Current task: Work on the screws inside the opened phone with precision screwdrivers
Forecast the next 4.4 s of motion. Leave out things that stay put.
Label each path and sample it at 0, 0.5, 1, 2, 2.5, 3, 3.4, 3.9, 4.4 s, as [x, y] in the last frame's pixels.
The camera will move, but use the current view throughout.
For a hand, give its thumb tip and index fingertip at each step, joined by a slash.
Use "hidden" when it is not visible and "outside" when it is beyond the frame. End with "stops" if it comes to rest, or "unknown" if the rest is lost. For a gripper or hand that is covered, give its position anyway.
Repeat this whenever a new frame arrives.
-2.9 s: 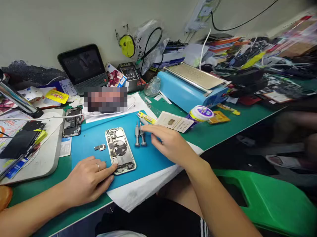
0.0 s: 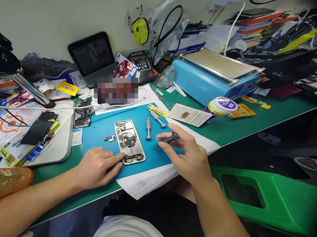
dark gray precision screwdriver: [167, 140] [138, 145] [135, 148] [130, 152] [131, 151] [131, 149] [131, 147] [132, 149] [138, 145]
right hand: [160, 143]/[166, 125] [135, 149]/[136, 135] [134, 151]/[133, 139] [129, 155]/[120, 148] [131, 152]/[123, 143] [131, 152]/[126, 139] [131, 153]/[126, 142] [132, 153]/[130, 140] [137, 150]/[138, 133]

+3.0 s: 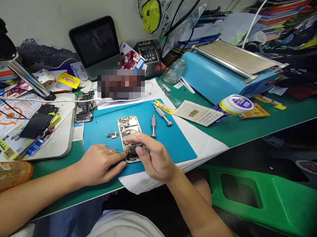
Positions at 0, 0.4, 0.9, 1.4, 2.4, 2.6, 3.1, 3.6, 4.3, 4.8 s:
dark gray precision screwdriver: [136, 147] [137, 146] [137, 148] [144, 144] [135, 149] [134, 149] [133, 149] [131, 149] [143, 146] [139, 149]
left hand: [125, 163]/[129, 156] [125, 161]/[127, 158] [126, 163]/[128, 155] [126, 162]/[129, 154] [126, 163]/[129, 157] [126, 163]/[129, 157] [124, 162]/[128, 158] [124, 162]/[128, 157] [125, 162]/[130, 155] [123, 156]/[124, 157]
right hand: [136, 151]/[132, 137] [135, 151]/[132, 140] [136, 151]/[137, 138] [142, 148]/[145, 130] [135, 152]/[133, 140] [133, 152]/[132, 143] [133, 152]/[128, 145] [135, 152]/[129, 143] [139, 150]/[146, 136] [134, 156]/[143, 140]

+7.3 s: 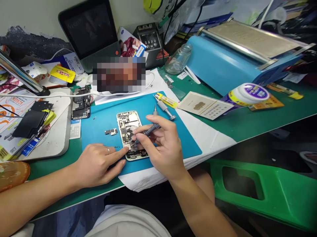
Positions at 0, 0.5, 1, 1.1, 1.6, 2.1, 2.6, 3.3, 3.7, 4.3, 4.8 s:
dark gray precision screwdriver: [147, 132] [146, 134] [146, 133] [147, 132] [148, 132] [148, 132] [157, 132] [156, 133] [192, 134] [183, 156] [188, 151]
right hand: [138, 137]/[145, 120] [137, 137]/[143, 120] [136, 136]/[142, 119] [137, 136]/[143, 119] [138, 136]/[146, 119] [139, 136]/[146, 119] [144, 136]/[160, 113] [142, 138]/[159, 117] [186, 141]/[173, 121] [197, 146]/[169, 163] [211, 155]/[170, 159]

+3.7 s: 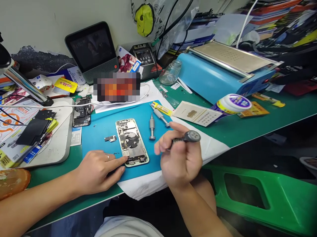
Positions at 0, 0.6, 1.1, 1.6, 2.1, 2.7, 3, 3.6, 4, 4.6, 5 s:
dark gray precision screwdriver: [182, 139] [176, 160] [180, 155] [182, 156] [180, 156] [170, 143] [163, 133] hidden hidden hidden [156, 122]
silver-gray precision screwdriver: [152, 126] [152, 126] [152, 126] [152, 126] [152, 126] [152, 126] [152, 126] [146, 123] [148, 115] [151, 118] [145, 119]
right hand: [177, 146]/[165, 128] [187, 150]/[165, 167] [199, 158]/[165, 163] [161, 144]/[171, 164] [157, 144]/[168, 164] [171, 140]/[157, 139] [166, 129]/[152, 129] [150, 123]/[144, 126] [157, 124]/[145, 126] [163, 122]/[157, 118] [159, 127]/[156, 120]

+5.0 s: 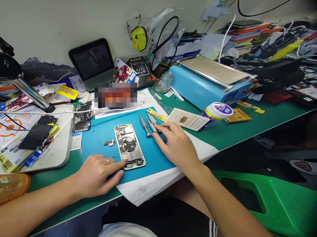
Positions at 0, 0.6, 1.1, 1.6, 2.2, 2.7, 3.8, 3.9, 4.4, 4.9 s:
dark gray precision screwdriver: [153, 128] [153, 133] [157, 132] [164, 140] [172, 148] [171, 143] [170, 148] [170, 147] [167, 149] [167, 148]
right hand: [155, 133]/[153, 126] [153, 134]/[155, 134] [159, 133]/[156, 133] [167, 144]/[168, 140] [178, 151]/[176, 141] [157, 143]/[172, 130] [160, 150]/[169, 130] [159, 150]/[159, 134] [158, 150]/[153, 145] [159, 151]/[154, 146]

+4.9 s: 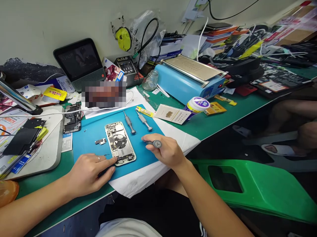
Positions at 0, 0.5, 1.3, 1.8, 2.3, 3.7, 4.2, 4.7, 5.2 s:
dark gray precision screwdriver: [153, 143] [160, 141] [142, 130] [145, 130] hidden [144, 124] stops
left hand: [113, 167]/[118, 161] [114, 169]/[120, 161] [114, 167]/[119, 154] [115, 168]/[119, 154] [117, 168]/[122, 152] [115, 164]/[119, 155] [114, 165]/[118, 156] [114, 164]/[118, 154] [114, 165]/[117, 157]
right hand: [147, 146]/[142, 142] [151, 142]/[146, 137] [148, 128]/[133, 126] [141, 129]/[133, 126] [138, 131]/[134, 125] [126, 153]/[121, 153] [125, 153]/[120, 152] [161, 127]/[154, 125] [157, 131]/[149, 128]

